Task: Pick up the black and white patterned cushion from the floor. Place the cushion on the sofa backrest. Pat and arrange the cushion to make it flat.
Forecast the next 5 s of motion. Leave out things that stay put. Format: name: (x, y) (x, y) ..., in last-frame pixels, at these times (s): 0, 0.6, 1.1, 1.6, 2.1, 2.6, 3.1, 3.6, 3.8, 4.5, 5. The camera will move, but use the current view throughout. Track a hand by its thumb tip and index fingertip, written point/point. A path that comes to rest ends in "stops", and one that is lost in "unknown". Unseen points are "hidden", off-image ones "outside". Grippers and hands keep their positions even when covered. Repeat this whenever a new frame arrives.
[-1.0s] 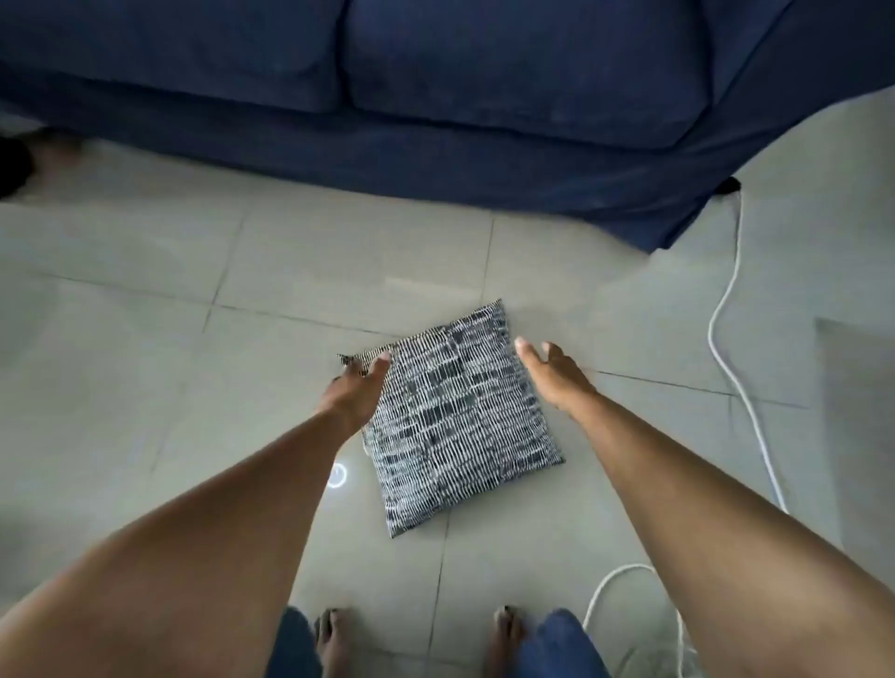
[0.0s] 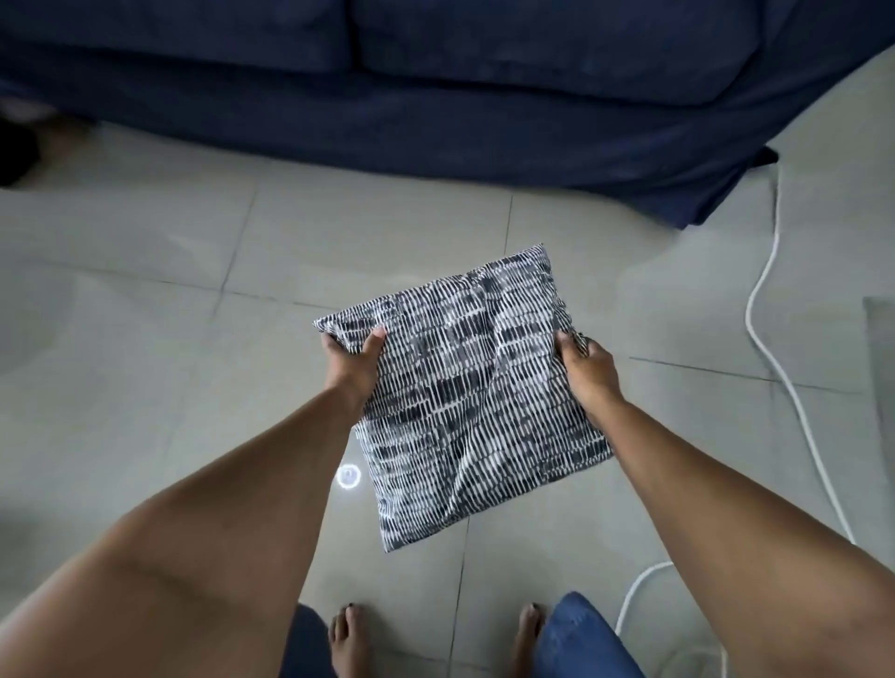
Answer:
black and white patterned cushion: (467, 391) hidden hidden hidden hidden outside outside outside stops

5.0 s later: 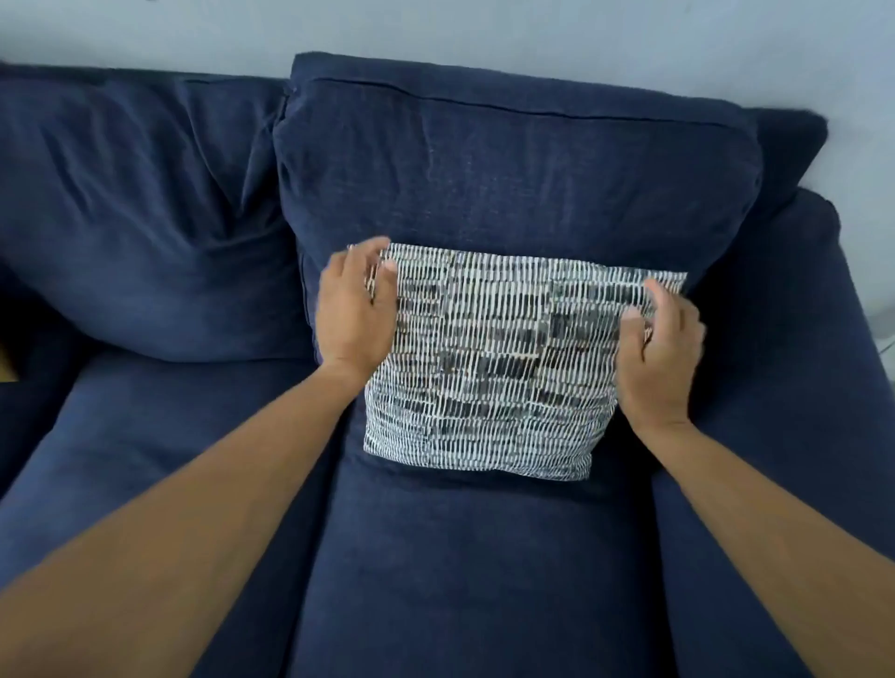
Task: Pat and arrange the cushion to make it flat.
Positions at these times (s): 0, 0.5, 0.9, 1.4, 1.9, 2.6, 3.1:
left hand: (387, 261)/(388, 249) (380, 292)/(420, 328) (411, 346)/(455, 388) (445, 396)/(480, 438) (435, 390)/(437, 402) (429, 307)/(400, 247) (423, 312)/(396, 251)
right hand: (635, 311)/(642, 288) (624, 297)/(572, 331) (552, 361)/(522, 393) (504, 447)/(486, 445) (563, 393)/(553, 405) (590, 309)/(630, 260) (598, 322)/(646, 284)

